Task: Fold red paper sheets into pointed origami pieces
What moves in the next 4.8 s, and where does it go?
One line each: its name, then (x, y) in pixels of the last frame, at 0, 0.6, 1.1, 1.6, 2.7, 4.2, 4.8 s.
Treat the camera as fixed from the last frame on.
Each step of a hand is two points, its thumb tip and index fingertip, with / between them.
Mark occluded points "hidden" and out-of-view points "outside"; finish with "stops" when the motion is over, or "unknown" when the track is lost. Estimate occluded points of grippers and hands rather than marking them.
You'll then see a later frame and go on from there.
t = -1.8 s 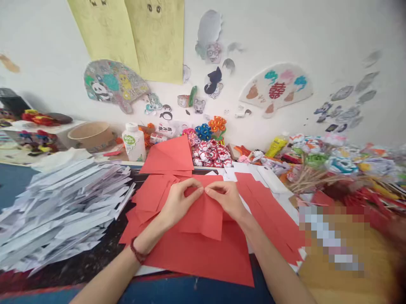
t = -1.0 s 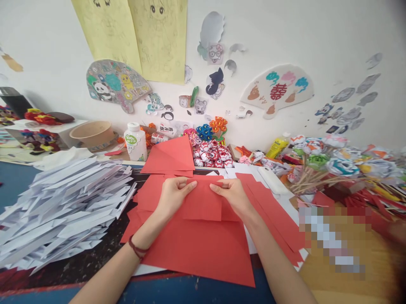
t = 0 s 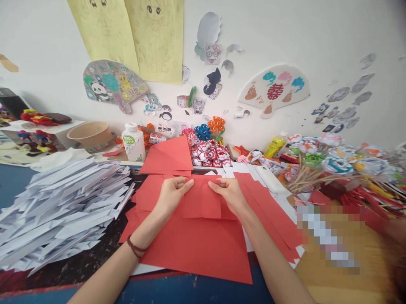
small creased red paper sheet: (202, 198) (201, 198) (196, 188) (193, 181) (187, 171) (172, 191) hidden
small red paper rectangle: hidden hidden hidden (211, 182) (217, 173) hidden hidden
small red paper square: (227, 211) (227, 211) (227, 211) (227, 211) (227, 211) (226, 206) (218, 188)
left hand: (196, 180)/(183, 192) (196, 181)/(195, 189) (190, 174)/(189, 183) (191, 176)/(180, 190) (186, 175)/(182, 187) (177, 181)/(176, 179) (208, 181)/(207, 183)
right hand: (210, 184)/(208, 186) (210, 182)/(207, 184) (210, 184)/(208, 190) (213, 181)/(217, 191) (215, 181)/(217, 188) (218, 194)/(220, 187) (219, 178)/(218, 176)

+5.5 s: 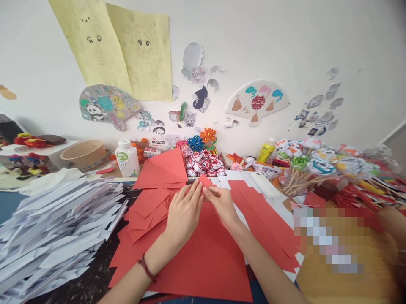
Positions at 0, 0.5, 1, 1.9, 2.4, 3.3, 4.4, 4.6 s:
small red paper square: (203, 187) (197, 199) (193, 201) (195, 205) (196, 204) (201, 204) stops
left hand: (201, 198)/(205, 184) (195, 191)/(196, 190) (194, 188)/(193, 186) (195, 189)/(196, 188) (196, 190)/(196, 190) (204, 203)/(185, 209) unknown

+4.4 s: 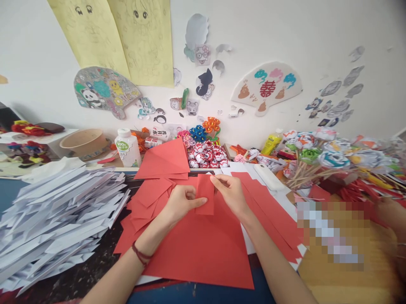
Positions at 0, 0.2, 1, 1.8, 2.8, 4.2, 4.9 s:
small red paper square: (205, 194) (203, 192) (203, 193) (201, 198) (203, 198) (210, 184) (199, 186)
right hand: (213, 176)/(210, 185) (208, 184)/(211, 190) (205, 187)/(213, 196) (201, 194)/(211, 202) (203, 193)/(212, 201) (212, 180)/(218, 190) (206, 185)/(207, 188)

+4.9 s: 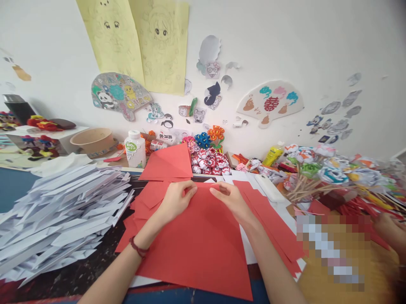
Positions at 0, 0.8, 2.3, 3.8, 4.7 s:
small red paper square: (204, 191) (205, 192) (207, 208) (210, 186) (210, 188)
left hand: (196, 188)/(194, 197) (190, 193)/(191, 198) (201, 195)/(200, 202) (207, 197)/(205, 181) (207, 200)/(210, 187)
right hand: (210, 190)/(211, 193) (218, 186)/(217, 187) (208, 198)/(211, 206) (212, 192)/(208, 178) (211, 192)/(206, 181)

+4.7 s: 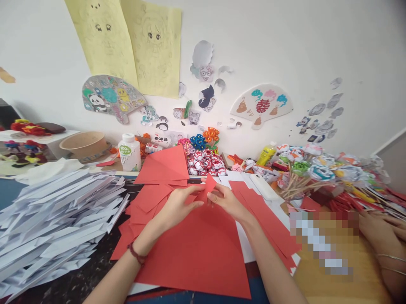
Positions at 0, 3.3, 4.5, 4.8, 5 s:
small red paper square: (207, 190) (207, 192) (199, 212) (201, 217) (200, 217)
left hand: (204, 201)/(207, 189) (218, 260)/(224, 253) (207, 191)/(203, 194) (206, 195)/(204, 198) (205, 196)/(204, 200)
right hand: (208, 194)/(202, 183) (210, 186)/(217, 195) (209, 192)/(208, 196) (207, 196)/(206, 199) (207, 198)/(205, 200)

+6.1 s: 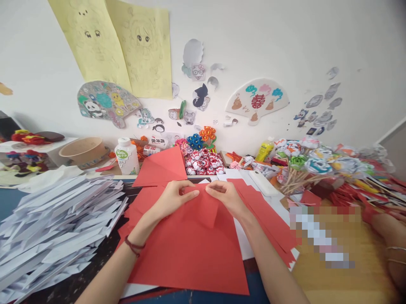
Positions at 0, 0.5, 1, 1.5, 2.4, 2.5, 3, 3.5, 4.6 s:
small red paper square: (200, 206) (199, 201) (196, 189) (189, 189) (145, 193) (143, 197) hidden hidden hidden
small red paper rectangle: hidden hidden (205, 190) (210, 185) (146, 190) (144, 195) (156, 189) (187, 184) (193, 181)
left hand: (200, 191)/(198, 194) (193, 186)/(191, 191) (190, 186)/(183, 195) (188, 184)/(177, 195) (146, 179)/(133, 191) (144, 186)/(131, 199) (152, 183)/(152, 192) (184, 177)/(181, 186) (187, 192)/(194, 180)
right hand: (207, 190)/(205, 190) (207, 189)/(206, 192) (206, 191)/(202, 189) (211, 184)/(209, 189) (200, 190)/(193, 194) (198, 192)/(191, 196) (198, 191)/(192, 195) (191, 181)/(192, 193) (196, 181)/(189, 187)

